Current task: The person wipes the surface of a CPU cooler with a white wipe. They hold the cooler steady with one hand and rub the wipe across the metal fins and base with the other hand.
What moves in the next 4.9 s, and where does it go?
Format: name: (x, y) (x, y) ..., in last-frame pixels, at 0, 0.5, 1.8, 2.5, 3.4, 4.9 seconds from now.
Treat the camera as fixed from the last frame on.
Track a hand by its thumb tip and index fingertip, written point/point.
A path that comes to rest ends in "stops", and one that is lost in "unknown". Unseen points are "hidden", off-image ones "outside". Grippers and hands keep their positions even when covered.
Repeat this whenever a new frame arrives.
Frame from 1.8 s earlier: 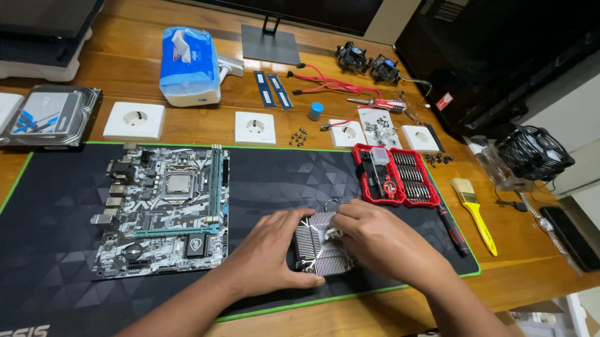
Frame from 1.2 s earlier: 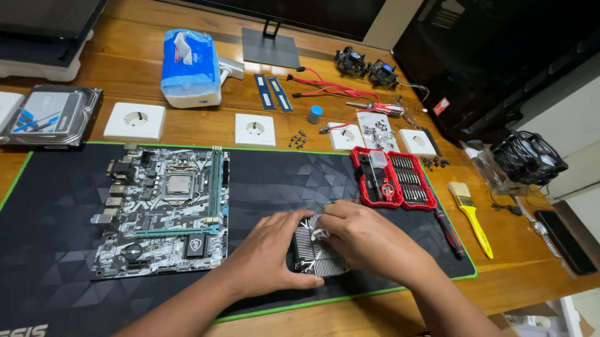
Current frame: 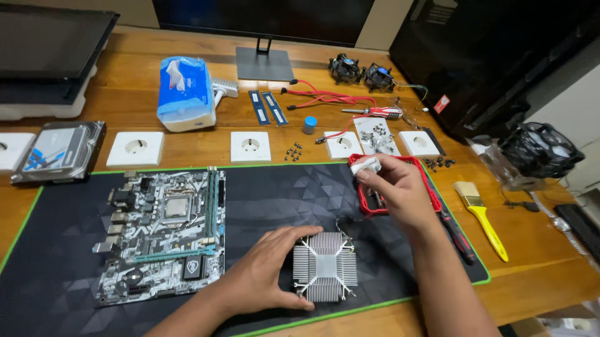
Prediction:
white wipe: (366, 167) (356, 177) (332, 240) (319, 241) (318, 246) (316, 251)
left hand: (313, 309)/(318, 233) (315, 298)/(316, 226) (315, 297)/(308, 228) stops
right hand: (358, 174)/(355, 167) (350, 184)/(347, 183) (331, 247)/(326, 241) (318, 246)/(319, 243) (318, 251)/(320, 245) (319, 255)/(323, 250)

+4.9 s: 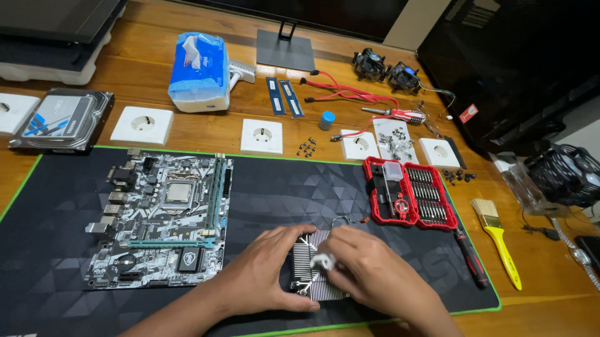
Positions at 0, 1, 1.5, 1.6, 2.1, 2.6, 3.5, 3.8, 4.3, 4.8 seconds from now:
white wipe: (322, 261) (323, 270) (342, 256) (343, 263) (340, 256) (335, 258) (329, 251) (329, 255) (323, 254) (323, 251)
right hand: (325, 266)/(329, 261) (322, 274)/(323, 266) (339, 261)/(337, 254) (343, 270)/(339, 263) (339, 262)/(335, 253) (334, 265)/(329, 255) (328, 257)/(326, 249) (329, 260)/(327, 254) (324, 259)/(320, 249) (325, 259)/(318, 250)

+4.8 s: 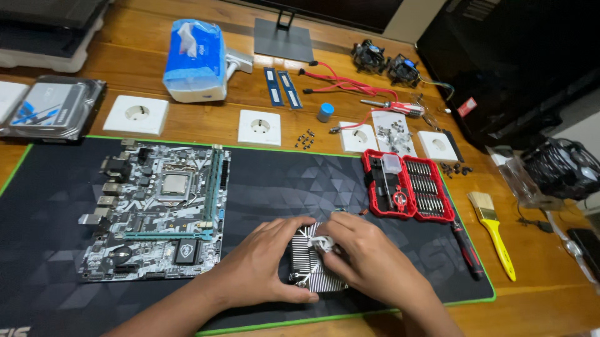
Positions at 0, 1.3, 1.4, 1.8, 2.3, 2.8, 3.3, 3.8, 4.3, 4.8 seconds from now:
white wipe: (322, 243) (332, 244) (336, 243) (338, 244) (341, 251) (338, 243) (323, 242) (323, 258) (334, 255) (339, 254)
right hand: (324, 251)/(318, 242) (329, 250)/(330, 245) (333, 250)/(334, 246) (337, 248)/(335, 243) (338, 257)/(336, 251) (337, 246)/(334, 241) (325, 250)/(320, 241) (323, 265)/(320, 258) (331, 264)/(328, 255) (338, 262)/(332, 252)

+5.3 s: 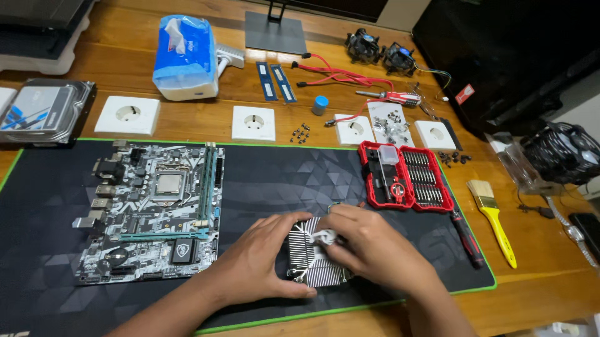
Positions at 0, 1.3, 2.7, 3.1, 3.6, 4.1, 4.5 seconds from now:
white wipe: (324, 237) (377, 169) (328, 205) (314, 226) (306, 226) (292, 199) (300, 215)
left hand: (313, 296)/(311, 218) (318, 299)/(321, 222) (301, 224)/(308, 220) (307, 237)/(305, 226) (299, 229)/(298, 226) (255, 203)/(257, 199) (269, 212)/(270, 212)
right hand: (325, 243)/(321, 236) (366, 175)/(366, 172) (336, 207)/(333, 199) (322, 228)/(328, 210) (317, 229)/(321, 224) (330, 226)/(344, 225) (340, 214)/(335, 204)

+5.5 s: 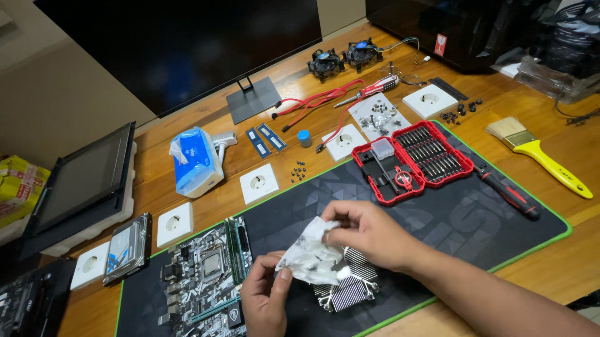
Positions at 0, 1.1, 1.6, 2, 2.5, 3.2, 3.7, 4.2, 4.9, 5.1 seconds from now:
white wipe: (311, 253) (296, 266) (278, 264) (294, 277) (297, 256) (304, 261) (300, 259) (307, 265) (322, 246) (322, 281)
left hand: (286, 269)/(289, 269) (289, 271)/(278, 279) (289, 281)/(282, 262) (271, 265)/(284, 265) (298, 274)/(291, 259) (298, 268)/(297, 265) (285, 269)/(298, 255) (298, 269)/(292, 257) (320, 326)/(295, 253) (323, 334)/(301, 253)
right hand: (323, 240)/(326, 232) (313, 260)/(312, 260) (315, 288)/(282, 277) (304, 274)/(292, 261) (305, 270)/(288, 247) (308, 251)/(313, 258) (313, 264)/(307, 262) (303, 272)/(293, 252) (329, 247)/(326, 244) (339, 281)/(318, 273)

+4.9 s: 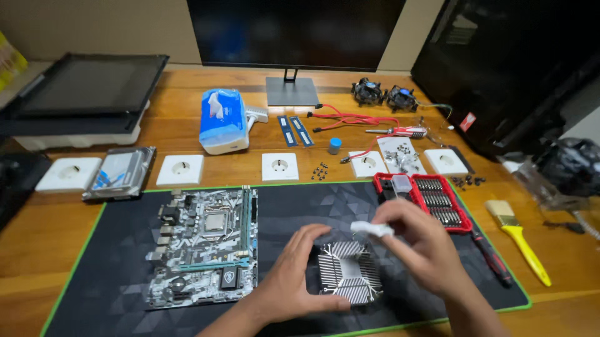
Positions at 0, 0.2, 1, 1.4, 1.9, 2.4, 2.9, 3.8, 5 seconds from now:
white wipe: (371, 229) (354, 264) (369, 264) (370, 261) (367, 261) (368, 261) (373, 262) (361, 243) (373, 223)
left hand: (348, 303)/(331, 231) (346, 313)/(334, 234) (354, 304)/(344, 235) (359, 304)/(349, 236) (360, 302)/(349, 234) (360, 304)/(349, 236) (360, 306)/(349, 234) (361, 285)/(338, 219) (351, 266)/(342, 226)
right hand: (380, 231)/(374, 229) (369, 268)/(352, 255) (381, 269)/(362, 262) (381, 266)/(366, 260) (375, 264)/(361, 261) (384, 261)/(362, 260) (383, 263)/(366, 261) (368, 240)/(356, 240) (384, 233)/(370, 220)

